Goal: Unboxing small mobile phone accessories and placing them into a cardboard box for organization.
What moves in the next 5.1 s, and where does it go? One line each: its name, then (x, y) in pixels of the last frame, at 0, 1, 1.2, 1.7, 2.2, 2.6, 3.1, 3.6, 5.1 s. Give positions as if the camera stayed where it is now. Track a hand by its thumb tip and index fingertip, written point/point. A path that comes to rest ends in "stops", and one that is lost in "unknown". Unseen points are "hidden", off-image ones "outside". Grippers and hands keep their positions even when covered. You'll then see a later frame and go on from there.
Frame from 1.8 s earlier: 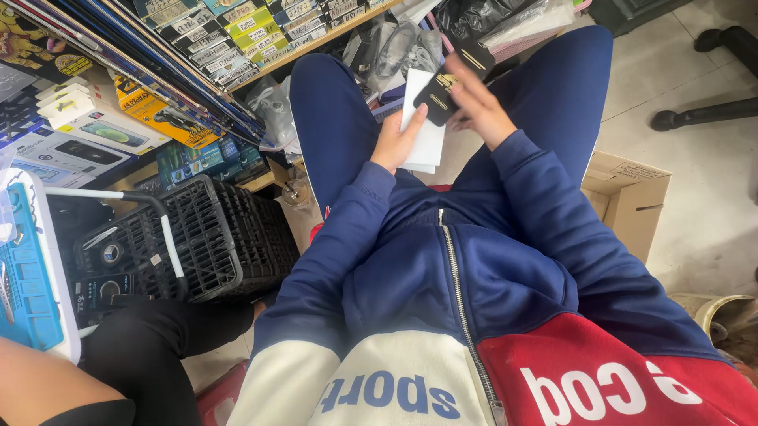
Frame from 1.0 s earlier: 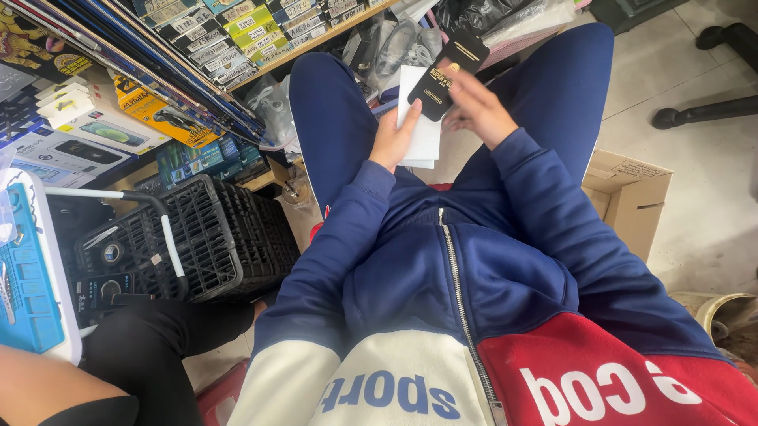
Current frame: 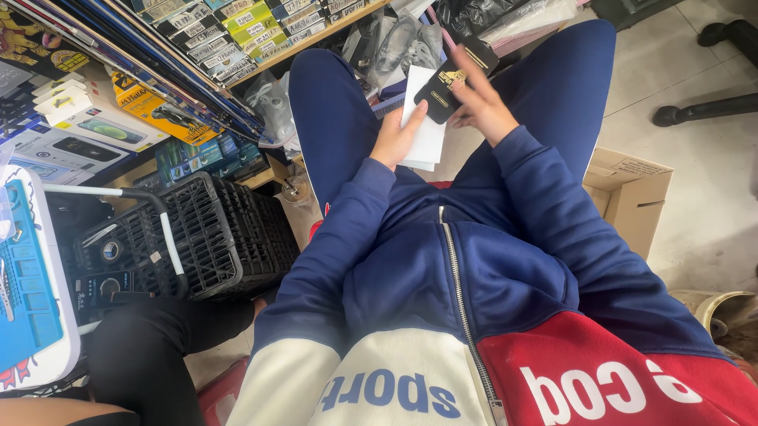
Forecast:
black screen protector with gold logo: (452, 80) (454, 78) (446, 72) (440, 67) (452, 78) (457, 79) (456, 78) (445, 73) (462, 77)
left hand: (425, 104)/(434, 111) (424, 102)/(432, 111) (416, 99)/(418, 119) (412, 95)/(421, 106) (421, 101)/(428, 116) (423, 103)/(426, 121) (425, 103)/(425, 124) (420, 96)/(423, 117) (438, 118)/(441, 112)
right hand: (452, 83)/(455, 47) (473, 67)/(490, 34) (436, 107)/(425, 78) (444, 94)/(437, 68) (472, 69)/(475, 39) (435, 113)/(417, 94) (427, 111)/(417, 91) (447, 88)/(443, 63) (466, 76)/(458, 73)

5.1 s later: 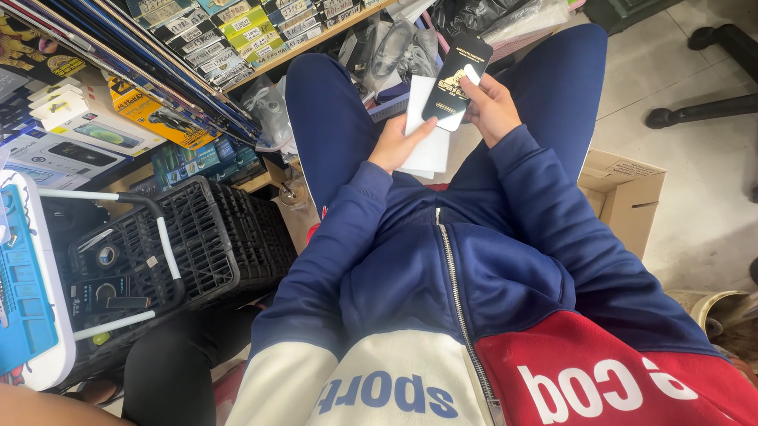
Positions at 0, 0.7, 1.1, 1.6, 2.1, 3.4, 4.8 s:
black screen protector with gold logo: (457, 80) (482, 56) (465, 71) (449, 92) hidden hidden hidden
white paper sleeve: hidden (418, 102) (414, 98) (414, 99) (407, 95) (421, 130) (434, 131)
left hand: (434, 121)/(437, 115) (434, 120)/(439, 130) (429, 113)/(438, 118) (429, 115)/(439, 118) (421, 105)/(429, 105) (418, 113)/(430, 101) (433, 121)/(438, 118)
right hand: (461, 80)/(453, 76) (489, 60)/(480, 60) (470, 69)/(464, 71) (464, 84)/(465, 61) (443, 103)/(442, 97) (591, 231)/(589, 231) (466, 78)/(463, 80)

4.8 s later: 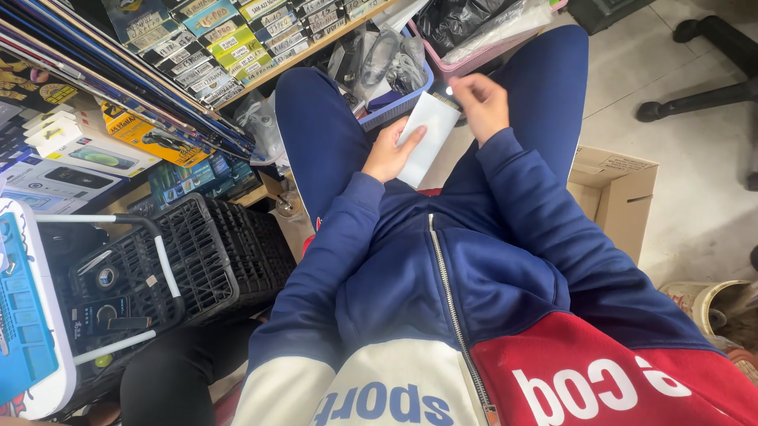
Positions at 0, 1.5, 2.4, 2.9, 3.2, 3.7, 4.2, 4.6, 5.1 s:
white paper sleeve: (425, 138) (412, 141) (410, 143) (410, 137) (412, 137) (410, 139) (401, 135) (410, 140) (413, 143)
black screen protector with gold logo: (447, 92) (434, 86) (440, 86) (436, 83) (436, 87) (431, 88) (414, 77) (432, 90) (438, 95)
left hand: (423, 128)/(428, 125) (410, 116)/(417, 113) (411, 116)/(416, 121) (410, 114)/(411, 122) (409, 115)/(415, 112) (407, 115)/(414, 111) (394, 109)/(399, 118) (407, 115)/(415, 111) (412, 118)/(419, 115)
right hand: (453, 85)/(451, 87) (446, 82)/(461, 46) (416, 122)/(398, 107) (411, 118)/(401, 102) (455, 73)/(473, 40) (450, 77)/(460, 47) (418, 118)/(403, 113) (441, 86)/(455, 49) (451, 78)/(466, 45)

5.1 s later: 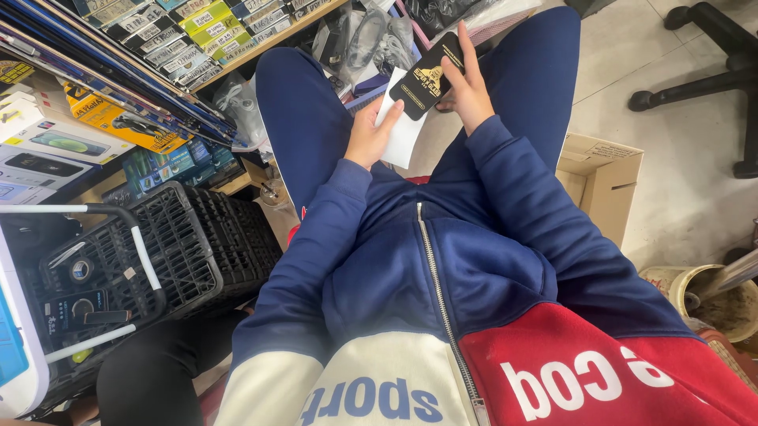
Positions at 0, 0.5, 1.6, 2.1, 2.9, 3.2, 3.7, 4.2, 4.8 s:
white paper sleeve: (402, 128) (400, 128) (390, 123) (404, 126) (415, 117) (415, 117) (409, 115) (399, 111) (409, 113)
black screen protector with gold logo: (428, 77) (432, 69) (408, 62) (424, 69) (463, 35) (433, 57) hidden hidden hidden
left hand: (400, 102)/(408, 98) (398, 101)/(404, 105) (386, 94)/(390, 99) (405, 109)/(407, 97) (403, 108)/(405, 115) (398, 103)/(407, 108) (394, 101)/(403, 104) (397, 102)/(397, 95) (410, 104)/(407, 102)
right hand: (442, 59)/(458, 24) (412, 94)/(394, 79) (403, 114)/(389, 94) (433, 70)/(431, 71) (466, 43)/(464, 33) (441, 64)/(436, 63) (434, 74)/(424, 73) unknown

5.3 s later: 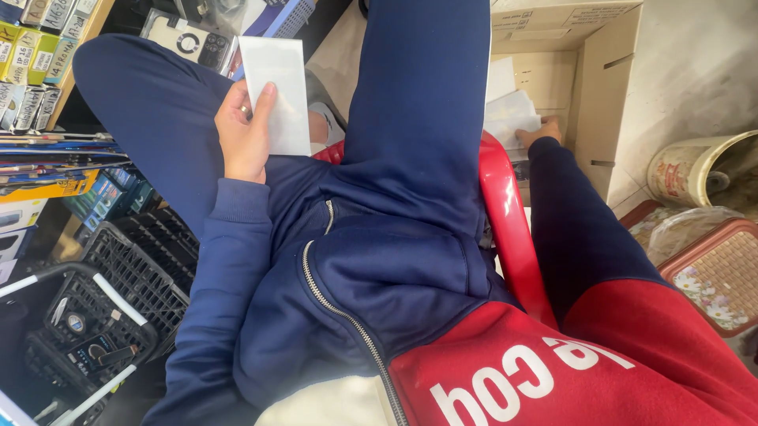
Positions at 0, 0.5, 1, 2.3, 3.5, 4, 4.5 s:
stack of white sleeves: (510, 120) (509, 115) (557, 76) (316, 186) (293, 150) (257, 143) (222, 138)
printed screen protector box: (523, 167) (523, 167) (523, 167) hidden (521, 138) (551, 140) (267, 90)
left hand: (270, 85)/(270, 80) (271, 84)/(272, 78) (254, 83)/(255, 63) (330, 166)/(372, 158) (270, 100)/(291, 100) (194, 106)/(240, 94) (164, 102)/(160, 73)
right hand: (518, 132)/(542, 122) (511, 131)/(525, 123) (575, 88)/(597, 76) (267, 137)/(253, 112) (518, 167)/(525, 163) (564, 140)/(581, 125) (275, 91)/(247, 54)

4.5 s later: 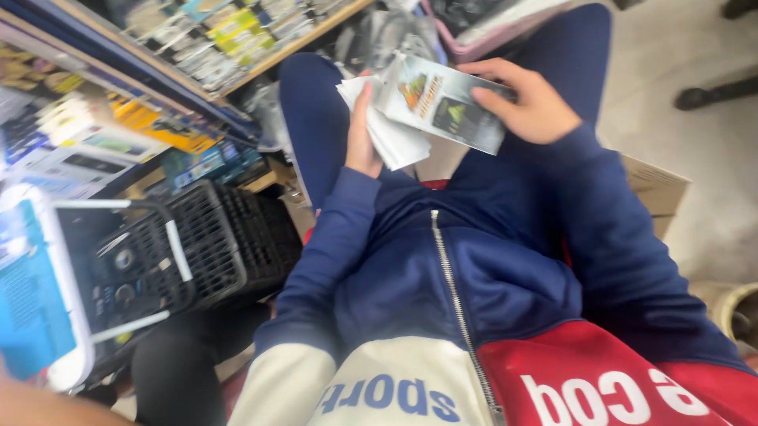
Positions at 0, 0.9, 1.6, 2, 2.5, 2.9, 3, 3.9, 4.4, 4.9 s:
stack of white sleeves: (385, 128) (323, 113) (325, 105) hidden hidden hidden hidden hidden hidden hidden
printed screen protector box: (448, 103) (404, 128) (401, 125) (405, 111) (405, 108) (404, 109) (405, 111) (266, 56) (128, 55) (134, 35)
left hand: (369, 89)/(369, 72) (293, 95)/(283, 82) (317, 87)/(306, 76) (360, 90)/(364, 64) (364, 95)/(363, 62) (358, 91)/(369, 58) (362, 93)/(369, 60) (244, 79)/(241, 70) (121, 87)/(125, 104) (143, 55)/(144, 72)
right hand: (476, 98)/(467, 72) (418, 167)/(405, 110) (413, 161)/(399, 111) (410, 151)/(410, 88) (410, 149)/(411, 81) (410, 151)/(411, 82) (410, 154)/(411, 84) (415, 121)/(426, 77) (415, 134)/(414, 115) (417, 135)/(415, 120)

